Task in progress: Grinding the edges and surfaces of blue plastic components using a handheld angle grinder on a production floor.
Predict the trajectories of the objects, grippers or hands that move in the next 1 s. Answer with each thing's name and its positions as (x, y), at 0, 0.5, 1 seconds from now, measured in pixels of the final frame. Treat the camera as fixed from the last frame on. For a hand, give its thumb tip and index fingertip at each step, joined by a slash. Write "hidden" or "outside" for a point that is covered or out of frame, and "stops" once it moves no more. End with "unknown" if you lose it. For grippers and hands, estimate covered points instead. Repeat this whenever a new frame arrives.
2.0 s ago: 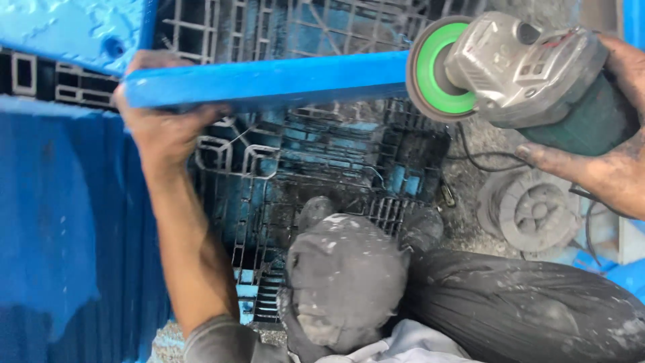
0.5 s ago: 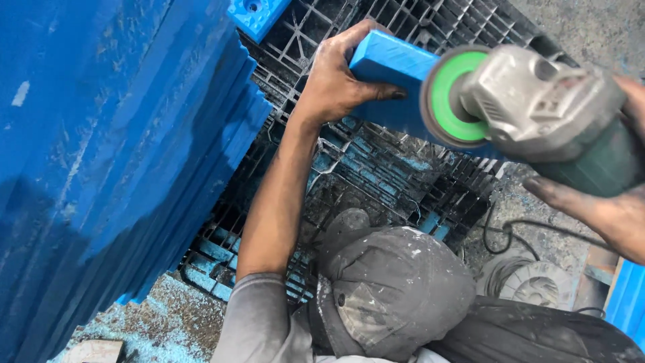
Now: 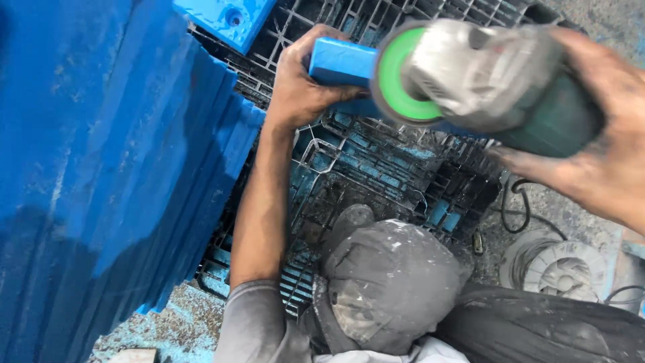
angle grinder with green disc: (499, 89) outside outside
blue plastic panel with corner holes: (368, 76) (441, 95) (431, 100)
left hand: (366, 92)/(350, 49) (351, 80)/(338, 56) (332, 90)/(308, 61)

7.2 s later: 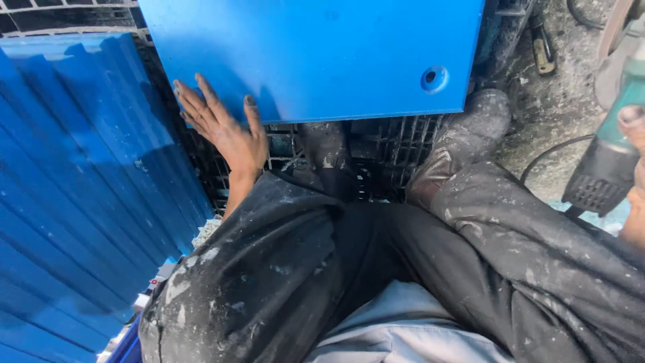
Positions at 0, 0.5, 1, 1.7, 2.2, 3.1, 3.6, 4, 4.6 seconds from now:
angle grinder with green disc: hidden hidden outside (461, 109) (379, 133) (534, 110) outside outside (621, 117)
blue plastic panel with corner holes: (312, 40) (321, 49) outside (331, 12) (331, 12) outside outside outside outside
left hand: (249, 97)/(200, 78) (360, 117)/(391, 97) outside (355, 156)/(349, 149) (284, 136)/(282, 130) (329, 131)/(325, 97) (341, 113)/(348, 65) (273, 121)/(272, 79) (422, 97)/(447, 56)

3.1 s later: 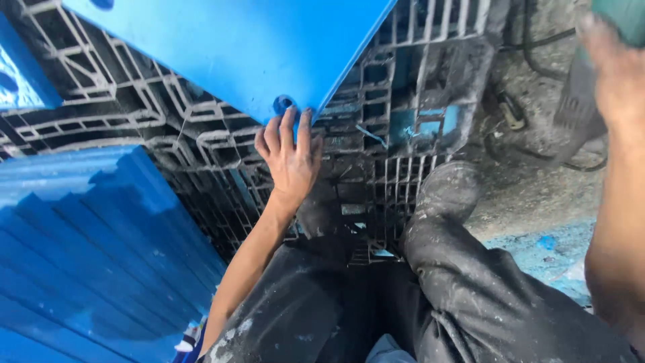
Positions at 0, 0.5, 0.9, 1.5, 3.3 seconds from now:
angle grinder with green disc: (524, 99) outside outside (628, 91) outside
blue plastic panel with corner holes: (242, 25) outside outside outside hidden
left hand: (317, 141)/(307, 110) (326, 122)/(323, 76) (260, 139)/(251, 100) (407, 95)/(426, 52) outside

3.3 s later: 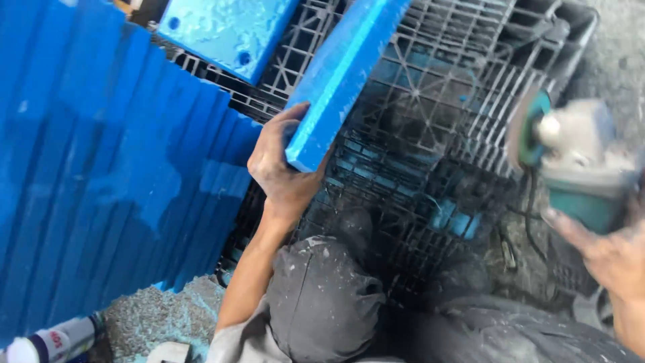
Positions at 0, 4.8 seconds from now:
angle grinder with green disc: (579, 171) outside
blue plastic panel with corner holes: (348, 76) (161, 125)
left hand: (332, 135)/(305, 124) (179, 197)/(153, 183)
right hand: (554, 219)/(595, 194) (230, 49)/outside

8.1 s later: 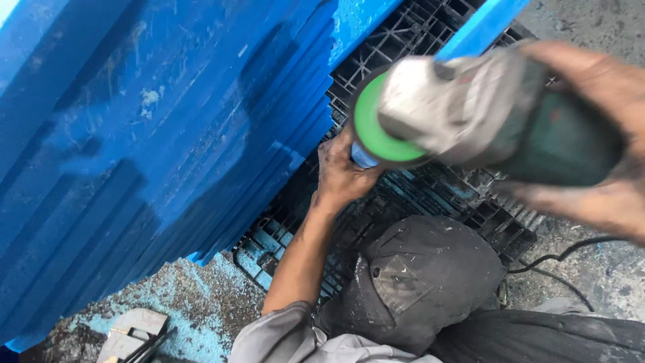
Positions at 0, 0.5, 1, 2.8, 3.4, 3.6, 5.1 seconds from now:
angle grinder with green disc: (494, 111) (513, 110) (533, 110) outside (604, 256) (593, 256) (522, 263)
blue plastic panel with corner holes: (474, 35) (429, 66) (465, 34) (548, 65) (498, 128) (477, 122) (473, 143)
left hand: (396, 156)/(380, 121) (378, 150)/(368, 112) (382, 151)/(368, 114) (478, 128)/(477, 110) (496, 200)/(500, 190) (484, 202)/(484, 198) (479, 194)/(487, 194)

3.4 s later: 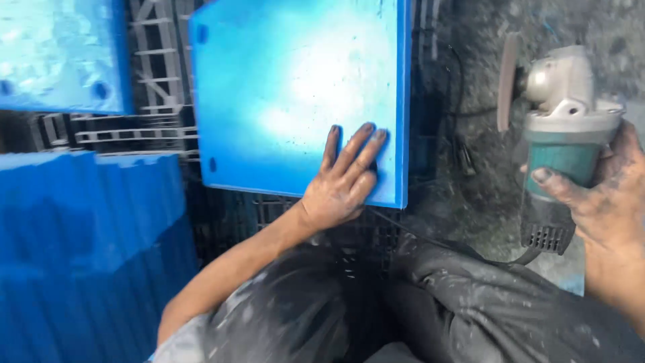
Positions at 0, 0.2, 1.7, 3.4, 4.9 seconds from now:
angle grinder with green disc: (564, 141) (546, 151) (469, 188) (463, 163) hidden
blue plastic panel with corner holes: (300, 91) (288, 77) (296, 131) (319, 107) (302, 51)
left hand: (366, 187)/(357, 179) (371, 170)/(367, 168) (360, 167)/(367, 160) (364, 173)/(365, 167) (335, 183)/(335, 184)
right hand: (534, 175)/(580, 128) (522, 196)/(566, 135) (460, 224)/(502, 176) (459, 199)/(492, 147) unknown

